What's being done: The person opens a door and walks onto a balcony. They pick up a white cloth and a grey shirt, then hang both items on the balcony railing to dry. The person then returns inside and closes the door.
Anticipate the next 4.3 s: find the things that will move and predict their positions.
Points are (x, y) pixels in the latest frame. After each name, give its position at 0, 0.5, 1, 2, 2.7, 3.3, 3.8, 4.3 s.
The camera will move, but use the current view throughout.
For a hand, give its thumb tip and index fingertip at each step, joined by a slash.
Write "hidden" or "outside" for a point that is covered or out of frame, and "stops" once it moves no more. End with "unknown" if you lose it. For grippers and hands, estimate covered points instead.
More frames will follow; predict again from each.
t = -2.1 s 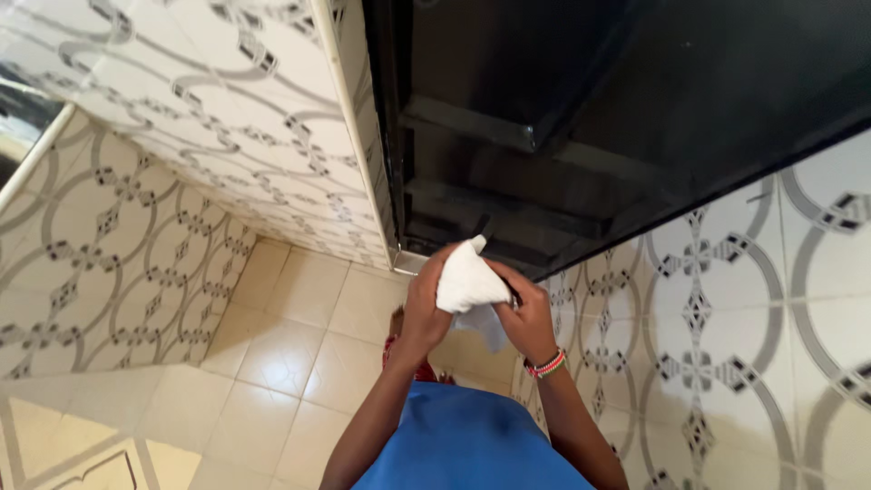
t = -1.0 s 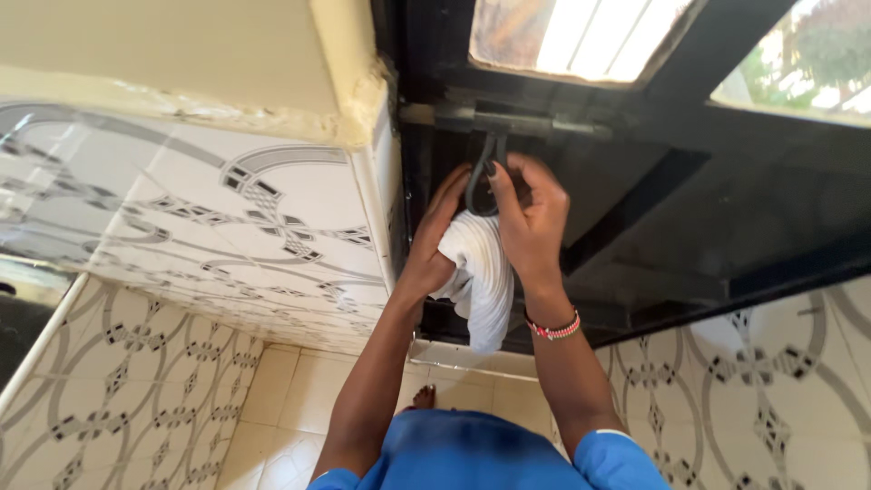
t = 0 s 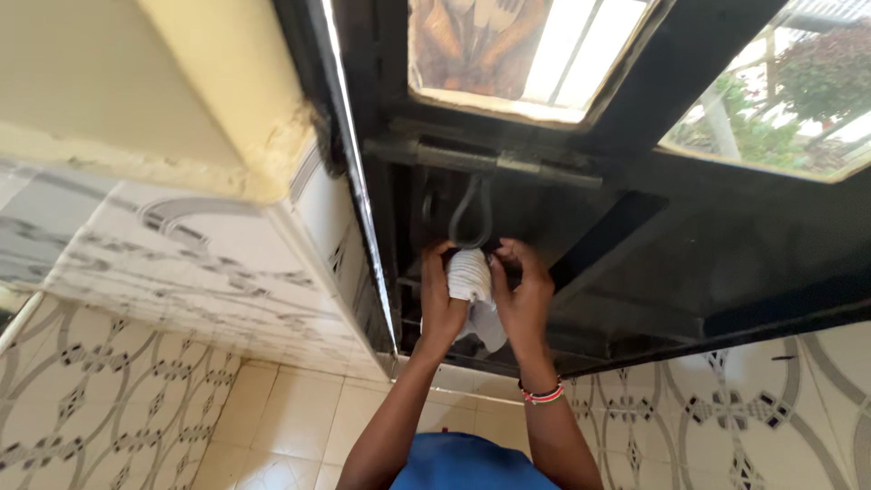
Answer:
black metal door: (599, 225) (598, 224) (652, 168) (670, 142) (670, 142) (670, 142) (670, 142) (661, 140)
white ribbed cloth: (472, 289) (485, 249) (475, 247) (516, 344) (555, 364) (521, 231) (533, 147) (544, 148)
left hand: (465, 273)/(452, 240) (480, 241)/(475, 215) (475, 245)/(461, 223) (517, 347)/(510, 319) (549, 367)/(527, 327) (511, 235)/(493, 200) (526, 155)/(517, 118) (535, 161)/(535, 117)
right hand: (497, 258)/(505, 242) (521, 224)/(517, 216) (526, 205)/(528, 188) (514, 355)/(531, 310) (571, 366)/(569, 333) (540, 235)/(540, 208) (552, 151)/(550, 127) (549, 160)/(557, 142)

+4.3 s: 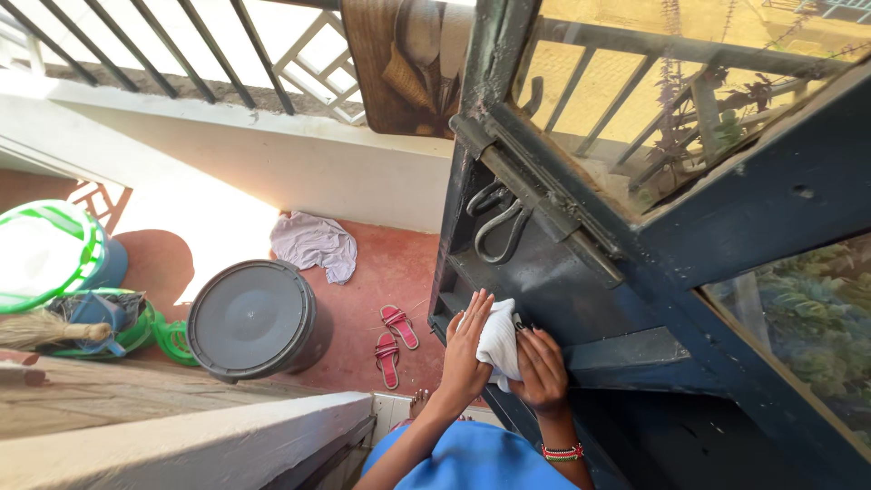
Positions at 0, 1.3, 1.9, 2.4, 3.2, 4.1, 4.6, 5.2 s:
black metal door: (653, 333) (693, 291) (503, 217) stops
white ribbed cloth: (499, 340) (532, 327) (445, 318) (386, 289) (341, 190) (375, 146) (399, 124) (416, 53)
left hand: (490, 349)/(490, 294) (508, 361)/(512, 310) (434, 336)/(425, 295) (383, 309)/(371, 270) (338, 212)/(322, 183) (371, 170)/(359, 141) (388, 138)/(387, 112) (406, 66)/(412, 39)
right hand: (505, 362)/(517, 335) (554, 322)/(546, 301) (471, 317)/(449, 296) (412, 283)/(391, 264) (359, 181)/(335, 161) (395, 140)/(373, 121) (416, 125)/(402, 102) (432, 61)/(425, 36)

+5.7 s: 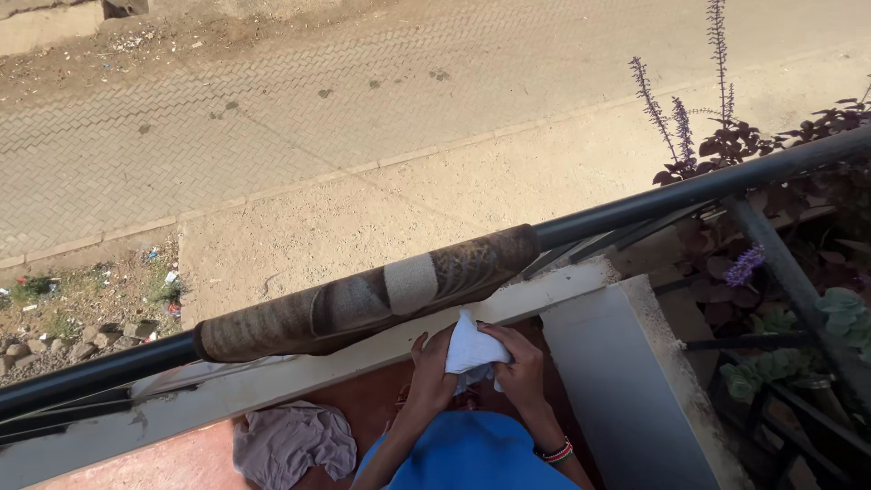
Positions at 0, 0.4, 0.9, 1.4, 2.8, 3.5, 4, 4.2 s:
white ribbed cloth: (472, 348) (491, 350) (455, 364) (443, 373) (428, 345) (389, 370) (323, 451) outside
left hand: (451, 367)/(457, 326) (473, 364)/(480, 327) (430, 379)/(440, 339) (418, 388)/(424, 350) (408, 363)/(394, 337) (363, 401)/(318, 377) outside outside
right hand: (498, 361)/(484, 331) (524, 356)/(510, 328) (474, 379)/(466, 349) (458, 390)/(447, 358) (440, 343)/(423, 326) (393, 362)/(365, 355) (303, 482)/(263, 483) outside

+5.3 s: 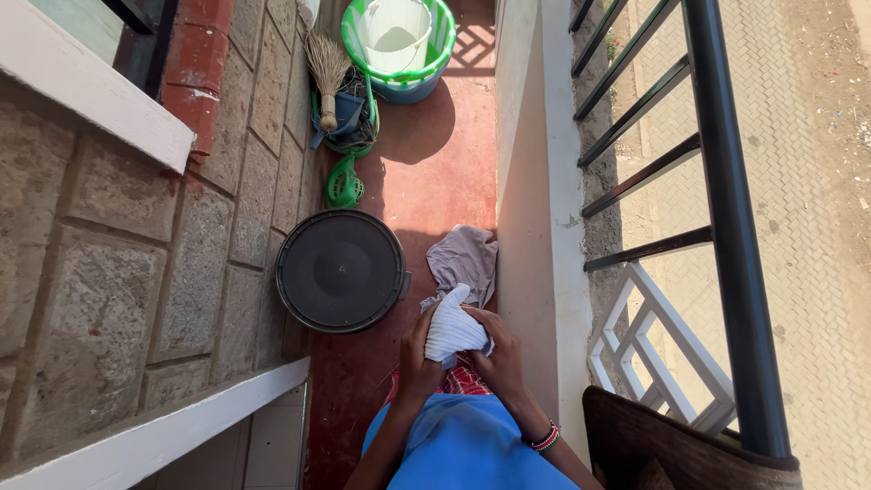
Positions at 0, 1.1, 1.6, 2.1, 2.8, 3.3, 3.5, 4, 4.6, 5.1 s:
white ribbed cloth: (453, 329) (363, 302) (347, 273) (353, 263) stops
grey T-shirt: (464, 261) (464, 261) (464, 261) (464, 261) (464, 261) (464, 261) (466, 268) (468, 241) (475, 234) (470, 229)
left hand: (447, 327)/(444, 297) (346, 287)/(343, 273) (336, 251)/(327, 244) (384, 257)/(383, 256) (447, 283)/(442, 277) (456, 301)/(450, 297) (456, 305)/(452, 303) (458, 288)/(457, 267) (492, 250)/(487, 244) (494, 204)/(485, 203)
right hand: (468, 341)/(467, 308) (357, 294)/(354, 272) (338, 251)/(345, 241) (390, 256)/(392, 256) (445, 292)/(455, 270) (468, 310)/(469, 297) (469, 314)/(471, 308) (461, 290)/(462, 287) (491, 273)/(505, 256) (463, 250)/(478, 238)

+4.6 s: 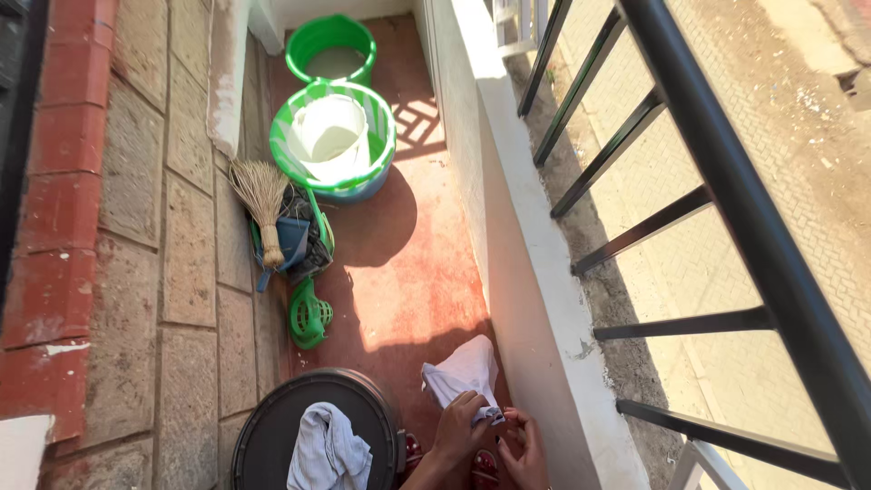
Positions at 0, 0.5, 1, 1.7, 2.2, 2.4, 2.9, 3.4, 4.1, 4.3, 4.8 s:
grey T-shirt: (464, 378) (457, 393) (416, 386) (444, 349) (541, 348) (625, 357) (859, 289) (717, 296) outside outside (762, 463)
left hand: (490, 416)/(482, 408) (484, 442)/(472, 437) (371, 376)/(371, 375) (383, 309)/(378, 299) (502, 241)/(494, 228) (635, 203)/(632, 182) outside (868, 247)/(865, 236) outside outside outside/(867, 426)
right hand: (495, 436)/(507, 408) (454, 437)/(470, 409) (470, 433)/(482, 420) (574, 396)/(574, 384) (790, 478)/(791, 454) outside outside outside outside outside outside

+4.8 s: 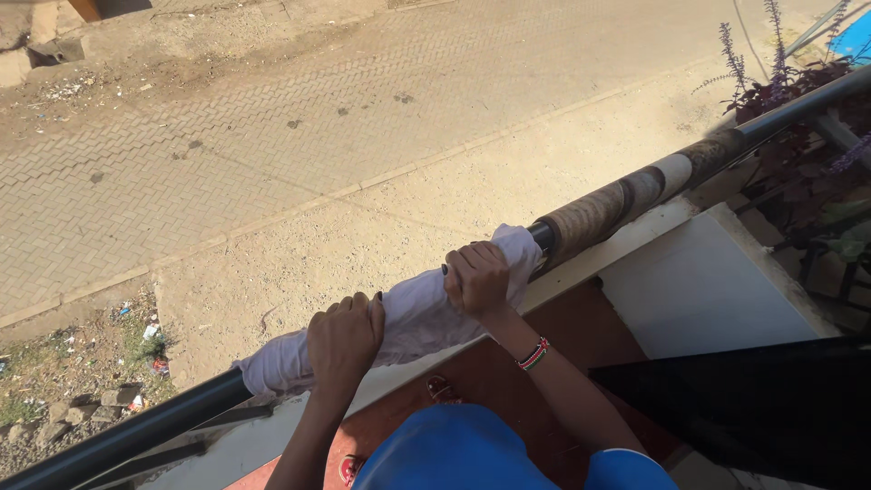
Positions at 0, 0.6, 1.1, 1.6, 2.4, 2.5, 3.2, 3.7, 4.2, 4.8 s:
grey T-shirt: (408, 317) (123, 453) outside (232, 418) (93, 480) outside outside outside outside outside
left hand: (378, 298)/(362, 315) (57, 441)/(55, 449) outside (160, 394)/(159, 409) (0, 470)/(4, 482) outside outside outside outside outside
right hand: (449, 270)/(451, 264) (150, 431)/(202, 390) (80, 486)/(113, 436) (254, 406)/(248, 359) (86, 485)/(63, 429) outside/(28, 444) outside outside outside outside

